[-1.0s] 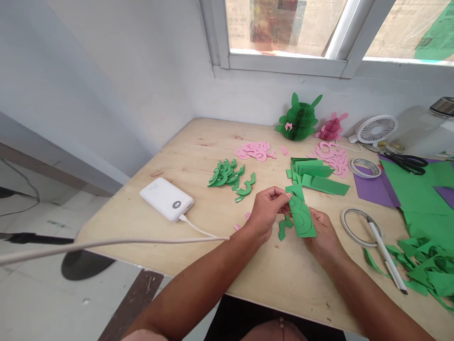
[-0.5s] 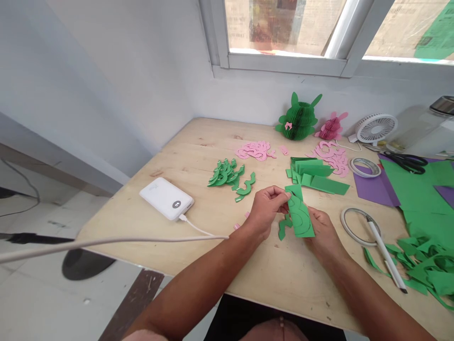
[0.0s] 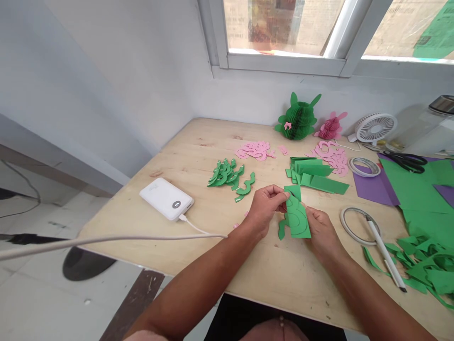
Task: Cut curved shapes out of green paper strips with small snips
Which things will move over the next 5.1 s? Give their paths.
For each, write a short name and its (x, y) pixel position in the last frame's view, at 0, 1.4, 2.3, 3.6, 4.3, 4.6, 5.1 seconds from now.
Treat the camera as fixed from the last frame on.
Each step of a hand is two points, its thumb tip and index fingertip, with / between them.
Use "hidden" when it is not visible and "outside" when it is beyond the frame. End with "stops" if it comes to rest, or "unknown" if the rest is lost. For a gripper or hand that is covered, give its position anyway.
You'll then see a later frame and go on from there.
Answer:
right hand: (296, 204)/(285, 213) (296, 204)/(300, 223) stops

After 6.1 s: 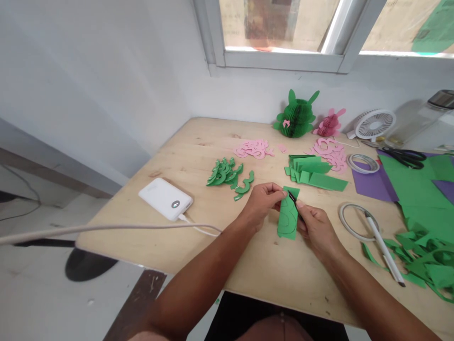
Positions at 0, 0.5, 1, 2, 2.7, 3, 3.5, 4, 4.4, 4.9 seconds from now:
green paper strip with drawn curves: (288, 214) (287, 215) (288, 215) (286, 216) (285, 216) (285, 216) (285, 217) (283, 217) (283, 219) (280, 220)

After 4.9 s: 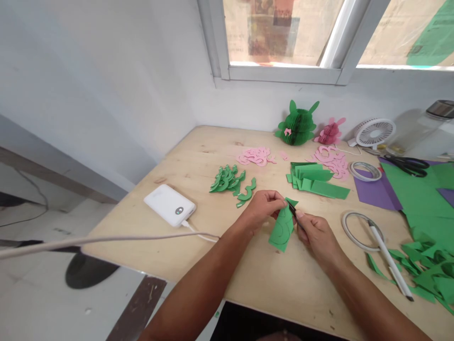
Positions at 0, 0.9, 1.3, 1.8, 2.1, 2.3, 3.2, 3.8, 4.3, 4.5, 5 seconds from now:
small snips: (296, 216) (294, 214) (294, 214) (293, 215) (295, 215) (295, 215) (293, 214) (294, 215) (301, 213) (303, 211) (304, 211)
right hand: (295, 209)/(304, 234) (295, 211)/(291, 229) (295, 211)/(291, 230) (295, 212)/(290, 230) (295, 211)/(291, 229) (295, 211)/(290, 229) (294, 212)/(290, 231) (293, 213)/(291, 231) (302, 207)/(293, 221) (292, 215)/(294, 222) (290, 218)/(295, 223)

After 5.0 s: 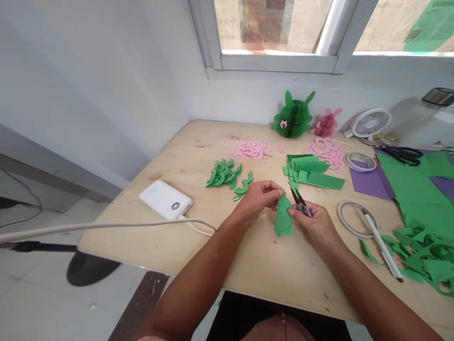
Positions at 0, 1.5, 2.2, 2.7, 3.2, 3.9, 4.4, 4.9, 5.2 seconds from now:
green paper strip with drawn curves: (283, 213) (289, 203) (290, 196) (291, 194) (290, 193) (288, 194) (287, 190) (292, 196) (291, 194)
small snips: (300, 202) (311, 196) (314, 195) (314, 195) (316, 196) (310, 197) (321, 193) (314, 196) (316, 194)
left hand: (289, 193)/(283, 197) (284, 193)/(279, 196) (285, 186)/(281, 192) (283, 180)/(284, 184) (293, 190)/(286, 193) (293, 199)/(291, 201) (287, 194)/(286, 199) (285, 197)/(297, 195) (287, 198)/(296, 196)
right hand: (286, 209)/(291, 214) (295, 202)/(300, 206) (298, 199)/(303, 205) (299, 199)/(303, 203) (298, 199)/(304, 204) (296, 201)/(298, 206) (306, 193)/(307, 200) (304, 196)/(307, 211) (305, 195)/(301, 205)

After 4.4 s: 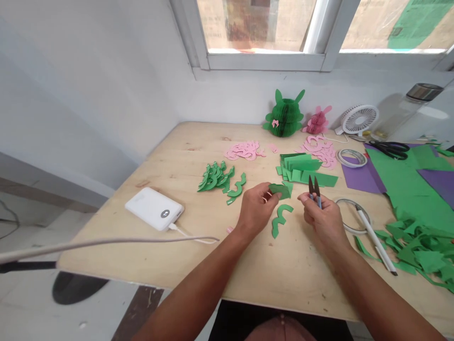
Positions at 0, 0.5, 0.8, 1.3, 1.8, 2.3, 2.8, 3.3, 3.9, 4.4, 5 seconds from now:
small snips: (315, 192) (308, 195) (310, 193) (306, 197) (308, 196) (297, 202) (295, 205) stops
left hand: (281, 194)/(281, 200) (279, 198)/(291, 196) (281, 199)/(290, 196) (285, 195)/(276, 207) (291, 201)/(286, 206) (284, 195)/(282, 196) (285, 195)/(285, 195) stops
right hand: (300, 193)/(301, 200) (298, 197)/(302, 212) (299, 196)/(296, 205) (293, 201)/(297, 211) (290, 203)/(296, 205) (296, 194)/(296, 213) (294, 196)/(298, 220) (293, 198)/(292, 218) stops

